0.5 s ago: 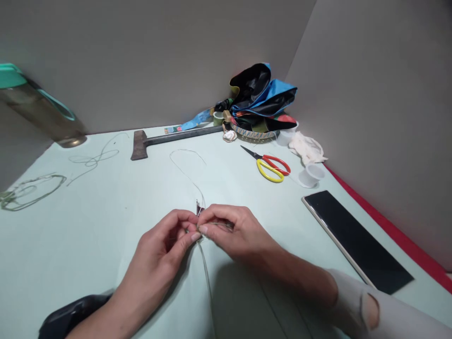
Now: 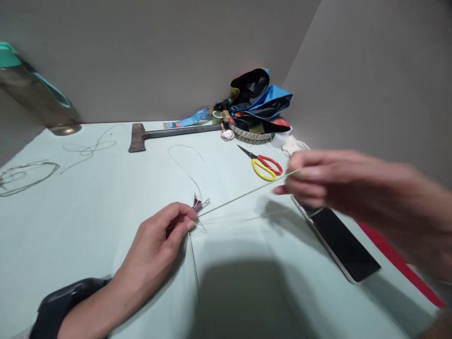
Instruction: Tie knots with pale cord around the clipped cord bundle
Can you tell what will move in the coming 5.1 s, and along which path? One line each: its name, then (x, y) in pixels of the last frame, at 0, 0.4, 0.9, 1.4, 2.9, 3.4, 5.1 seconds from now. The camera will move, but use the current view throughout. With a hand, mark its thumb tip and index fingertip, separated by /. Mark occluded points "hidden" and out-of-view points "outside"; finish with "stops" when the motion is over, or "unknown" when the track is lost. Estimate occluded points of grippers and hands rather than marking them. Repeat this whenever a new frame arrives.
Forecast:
pale green cord: (230, 202) (224, 226) (203, 226) (202, 223) (210, 221) (210, 216) (192, 214)
left hand: (195, 217)/(196, 224) (197, 217)/(195, 227) (198, 218)/(197, 226) (198, 220)/(198, 228) (204, 222)/(200, 236) (205, 217)/(199, 237) (204, 222)/(193, 241)

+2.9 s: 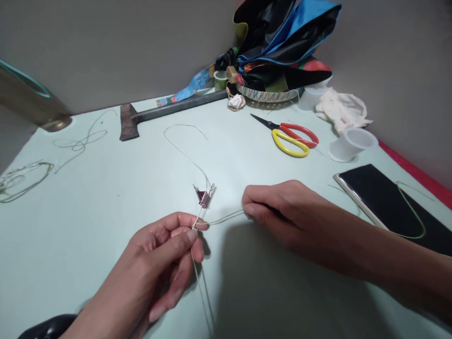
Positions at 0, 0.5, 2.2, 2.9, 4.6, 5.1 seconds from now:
pale green cord: (219, 220) (220, 213) (193, 215) (197, 212) (228, 218) (219, 222)
left hand: (210, 225)/(207, 240) (211, 217)/(206, 243) (210, 224)/(201, 245) (207, 221)/(202, 221) (203, 215)/(205, 235) (205, 215)/(204, 229)
right hand: (250, 205)/(271, 222) (250, 196)/(260, 212) (162, 183)/(173, 191) (174, 180)/(171, 185) (295, 222)/(321, 248) (270, 245)/(245, 234)

